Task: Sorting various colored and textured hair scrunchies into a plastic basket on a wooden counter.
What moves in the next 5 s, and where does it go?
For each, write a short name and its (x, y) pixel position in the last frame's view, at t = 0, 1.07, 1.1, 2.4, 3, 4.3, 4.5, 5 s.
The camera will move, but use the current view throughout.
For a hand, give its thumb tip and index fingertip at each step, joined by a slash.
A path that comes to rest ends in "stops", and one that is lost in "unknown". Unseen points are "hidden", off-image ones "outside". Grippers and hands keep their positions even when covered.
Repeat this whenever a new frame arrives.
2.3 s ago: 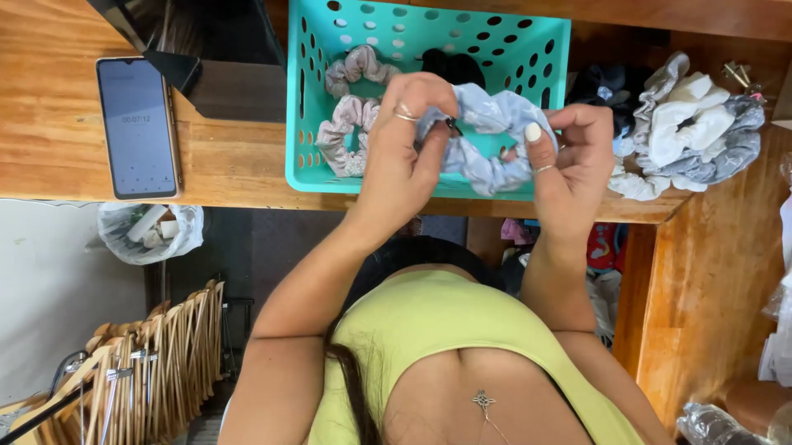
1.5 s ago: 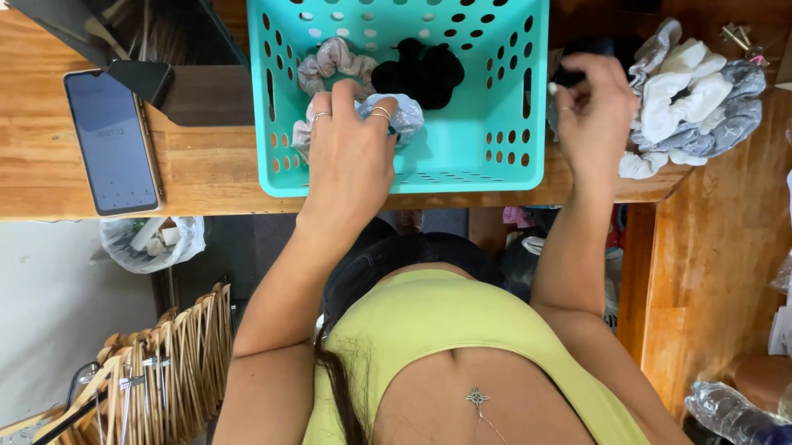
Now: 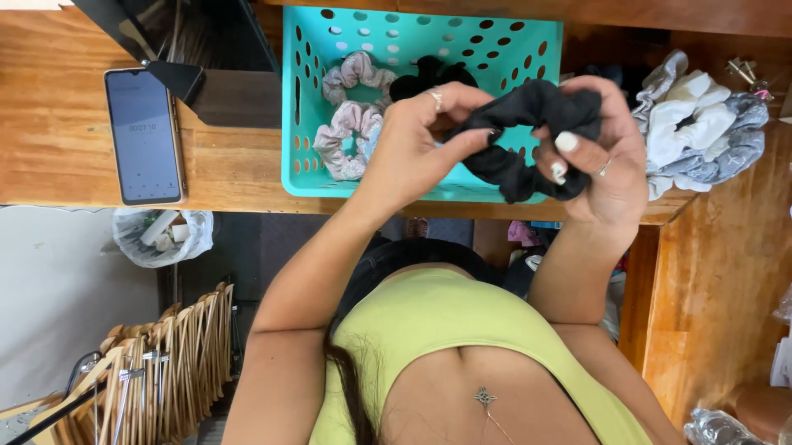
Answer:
black scrunchie: (530, 138) (510, 150) (507, 150) (443, 163) stops
black scrunchie: hidden (595, 89) (595, 89) (525, 159) (488, 124) hidden hidden hidden
light blue floral scrunchie: hidden (589, 133) (589, 133) (589, 133) hidden (565, 105) (508, 168) (489, 160)
left hand: (487, 132)/(497, 111) (479, 133)/(516, 123) (479, 135)/(515, 125) (525, 197)/(527, 102) (438, 128)/(506, 43) (544, 209)/(521, 58) (466, 145)/(488, 127) (485, 193)/(489, 94)
right hand: (561, 139)/(568, 95) (602, 113)/(622, 88) (589, 115)/(613, 86) (533, 187)/(540, 144) (537, 117)/(563, 79) (562, 143)/(581, 124) (535, 151)/(555, 135) (489, 161)/(501, 141)

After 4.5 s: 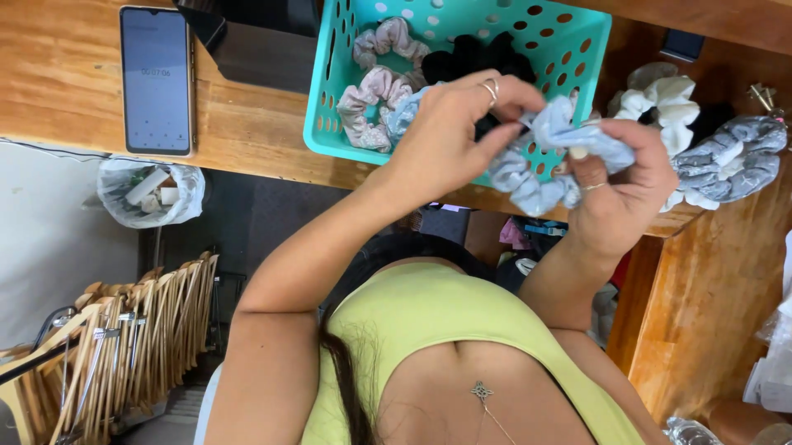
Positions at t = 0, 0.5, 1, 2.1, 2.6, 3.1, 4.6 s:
light blue floral scrunchie: (557, 155) (533, 145) (514, 109) (488, 91) (489, 107) (501, 125) (501, 125)
cream scrunchie: (656, 114) (656, 114) (656, 114) (656, 114) (670, 121) (744, 107) (552, 117)
left hand: (511, 128)/(542, 111) (522, 180)/(553, 74) (458, 93)/(457, 101) (456, 78)/(486, 95) (422, 115)/(462, 78) (470, 111)/(474, 80) (525, 142)/(503, 51)
right hand: (579, 143)/(601, 129) (529, 149)/(544, 130) (565, 129)/(588, 110) (589, 101)/(617, 84) (626, 139)/(652, 121) (746, 142)/(774, 114) (579, 115)/(594, 112)

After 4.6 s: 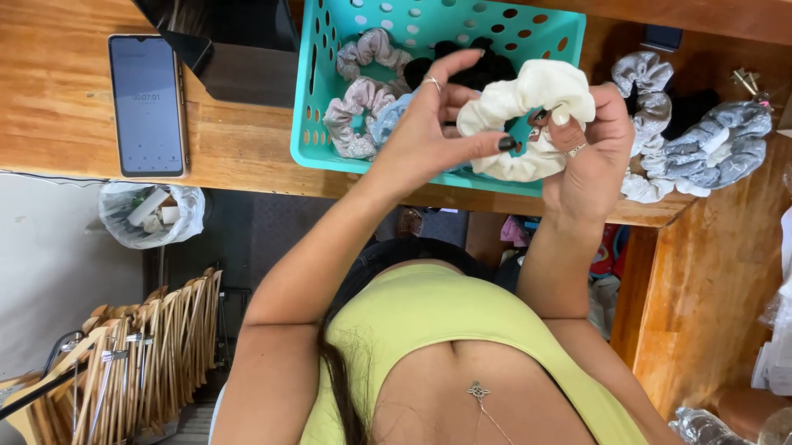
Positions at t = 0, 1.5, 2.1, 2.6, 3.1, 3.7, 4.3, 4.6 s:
cream scrunchie: (526, 119) (496, 126) (509, 126) (450, 56) (437, 62) stops
pink floral scrunchie: (578, 133) (578, 133) (578, 133) (578, 133) (583, 118) (530, 134) (526, 136) (531, 121)
left hand: (506, 144)/(479, 56) (456, 122)/(487, 81) (481, 108)/(499, 97) (453, 129)/(454, 67) (482, 153)/(441, 65) (489, 139)/(497, 99) (512, 183)/(499, 62) (468, 134)/(465, 54)
right hand: (556, 114)/(572, 110) (519, 149)/(543, 95) (548, 123)/(568, 95) (610, 116)/(612, 108) (578, 163)/(558, 158) (576, 149)/(605, 132) (542, 137)/(560, 114) (586, 125)/(598, 119)

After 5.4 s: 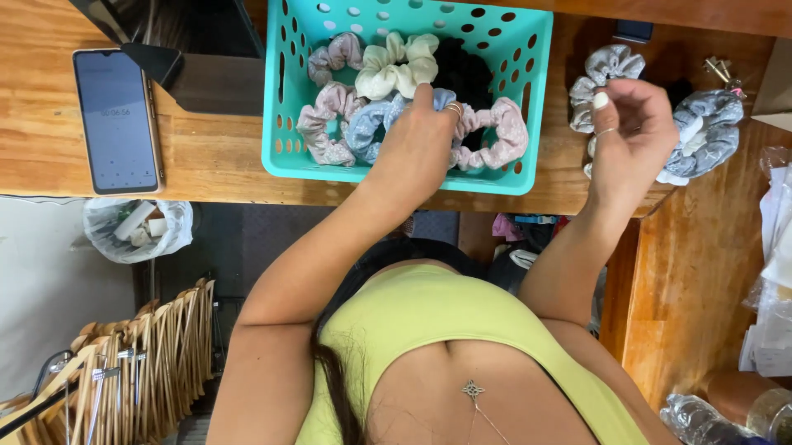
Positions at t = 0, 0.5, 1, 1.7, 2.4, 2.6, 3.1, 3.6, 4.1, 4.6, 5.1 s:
beige floral scrunchie: (606, 78) (601, 81) (478, 150) (434, 153) (378, 60) (375, 64) (296, 82) stops
black scrunchie: hidden hidden (603, 95) (603, 95) (603, 95) (614, 85) (641, 72) (458, 127) (478, 82) (449, 60) (449, 60)
ivory patterned scrunchie: (612, 179) (612, 179) (612, 179) (612, 179) (612, 179) (612, 179) (612, 179) (612, 179) (612, 179) (600, 142) (595, 98)
left hand: (419, 141)/(443, 134) (463, 153)/(450, 104) (467, 169)/(478, 94) (465, 169)/(464, 105) (340, 57)/(338, 29) (316, 78)/(350, 49) (411, 92)/(423, 44) (421, 114)/(403, 56) (441, 104)/(431, 52) (433, 114)/(427, 102) (449, 136)/(437, 71)
right hand: (598, 97)/(609, 87) (586, 106)/(593, 91) (530, 160)/(511, 122) (476, 160)/(477, 127) (598, 86)/(611, 70) (588, 102)/(597, 92) (656, 93)/(680, 98) (550, 126)/(564, 117) (507, 83)/(523, 42) (597, 138)/(620, 124) (626, 115)/(657, 94)

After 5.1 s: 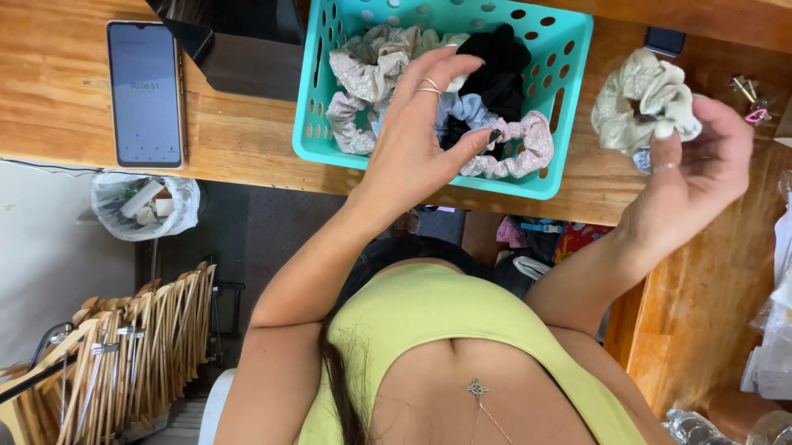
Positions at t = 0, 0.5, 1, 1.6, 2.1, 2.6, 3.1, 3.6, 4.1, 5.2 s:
ivory patterned scrunchie: (643, 104) (503, 126) (503, 140) (477, 112) (422, 108) (416, 109) (345, 114) stops
gray floral scrunchie: (711, 145) (711, 145) (711, 145) (711, 145) (711, 145) (674, 132) (674, 119) (505, 129) (518, 143) (477, 128)
white scrunchie: (697, 180) (697, 180) (697, 180) (697, 180) (697, 180) (697, 180) (697, 180) (697, 180) (697, 180) (711, 160)
left hand: (484, 133)/(479, 67) (449, 99)/(452, 80) (466, 146)/(494, 102) (453, 129)/(460, 61) (393, 120)/(408, 71) (419, 104)/(407, 49) (488, 120)/(463, 43) (493, 110)/(503, 91) (523, 183)/(531, 71) (433, 90)/(440, 79)
right hand: (660, 127)/(696, 107) (579, 133)/(573, 103) (526, 136)/(547, 96) (485, 145)/(532, 60) (557, 120)/(598, 81) (629, 152)/(664, 134) (668, 140)/(703, 113) (509, 146)/(531, 111) (506, 141)/(520, 127) (646, 143)/(686, 130)

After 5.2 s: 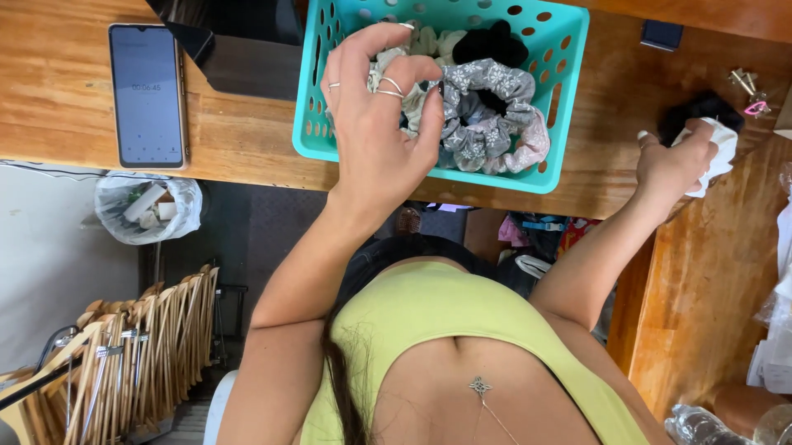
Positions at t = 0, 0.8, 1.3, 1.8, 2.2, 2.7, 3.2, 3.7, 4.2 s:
white scrunchie: (710, 153) (731, 121) (528, 136) (509, 115) (458, 81) (376, 23) stops
black scrunchie: (698, 115) (698, 115) (698, 115) (698, 115) (698, 115) (663, 97) (658, 108) (509, 108) (491, 118)
left hand: (430, 86)/(436, 75) (453, 95)/(447, 68) (520, 146)/(513, 60) (485, 149)/(471, 43) (426, 92)/(417, 35) (447, 119)/(436, 73) (470, 134)/(453, 102) (458, 103)/(433, 43) (461, 102)/(467, 95)
right hand: (646, 138)/(686, 124) (753, 136)/(777, 129) (566, 139)/(579, 122) (515, 154)/(554, 90) (512, 126)/(554, 64) (636, 110)/(683, 97) (709, 116)/(716, 119) (602, 111)/(597, 100) (537, 140)/(573, 83)

